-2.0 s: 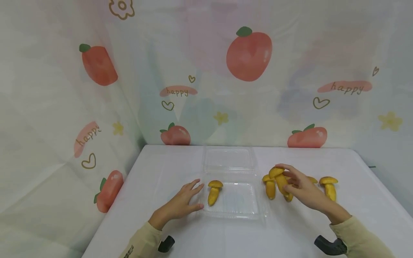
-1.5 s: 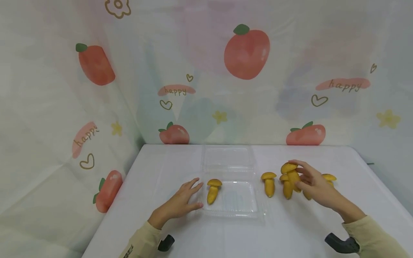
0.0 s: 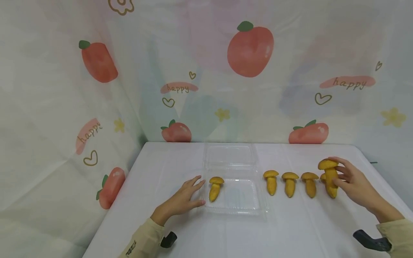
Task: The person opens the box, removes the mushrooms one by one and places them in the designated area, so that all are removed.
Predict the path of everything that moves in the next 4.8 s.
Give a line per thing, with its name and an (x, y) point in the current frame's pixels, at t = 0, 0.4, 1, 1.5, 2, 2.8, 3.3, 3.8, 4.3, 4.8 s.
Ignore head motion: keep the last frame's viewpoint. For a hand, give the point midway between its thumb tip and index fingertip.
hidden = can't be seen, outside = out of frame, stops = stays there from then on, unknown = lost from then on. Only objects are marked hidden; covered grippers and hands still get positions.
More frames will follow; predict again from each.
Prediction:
yellow toy mushroom: (330, 172) (336, 173) (344, 174) (353, 181) (354, 184) (348, 184) stops
right hand: (335, 168) (341, 167) (353, 169) (364, 175) (366, 179) (359, 179) (363, 179) (365, 177) (360, 170) (339, 169)

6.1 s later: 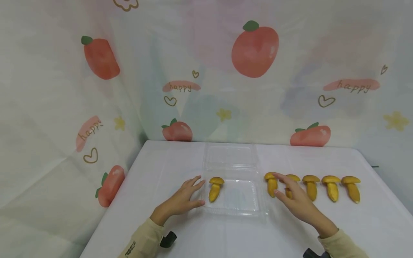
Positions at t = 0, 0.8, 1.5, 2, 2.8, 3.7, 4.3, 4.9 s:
yellow toy mushroom: (216, 188) (216, 188) (216, 188) (216, 188) (217, 190) (230, 186) (242, 181) (264, 177)
right hand: (278, 181) (254, 181) (233, 188) (224, 187) (223, 187) (234, 183) (247, 181) (269, 176)

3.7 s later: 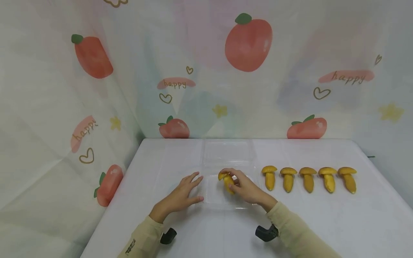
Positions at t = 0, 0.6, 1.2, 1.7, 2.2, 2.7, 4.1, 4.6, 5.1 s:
yellow toy mushroom: (227, 181) (239, 177) (260, 171) (272, 172) (288, 172) (300, 173) (329, 171) (338, 170) (350, 171)
right hand: (232, 179) (244, 176) (266, 171) (279, 172) (294, 172) (306, 171) (333, 170) (342, 168) (354, 168)

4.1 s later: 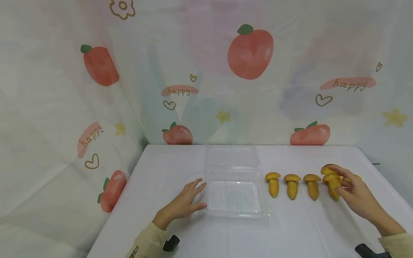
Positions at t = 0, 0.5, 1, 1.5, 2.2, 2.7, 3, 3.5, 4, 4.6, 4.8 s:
yellow toy mushroom: (333, 177) (343, 176) (355, 178) (369, 178) (379, 183) (381, 190) (378, 189) (374, 188) stops
right hand: (338, 176) (346, 174) (359, 174) (376, 175) (387, 180) (390, 188) (387, 186) (382, 186) stops

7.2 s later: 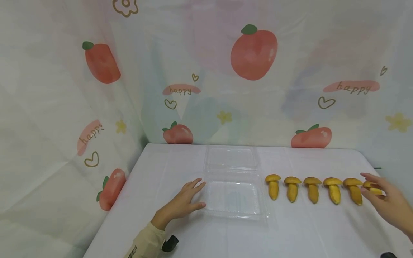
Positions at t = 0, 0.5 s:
right hand: (366, 179) (349, 184)

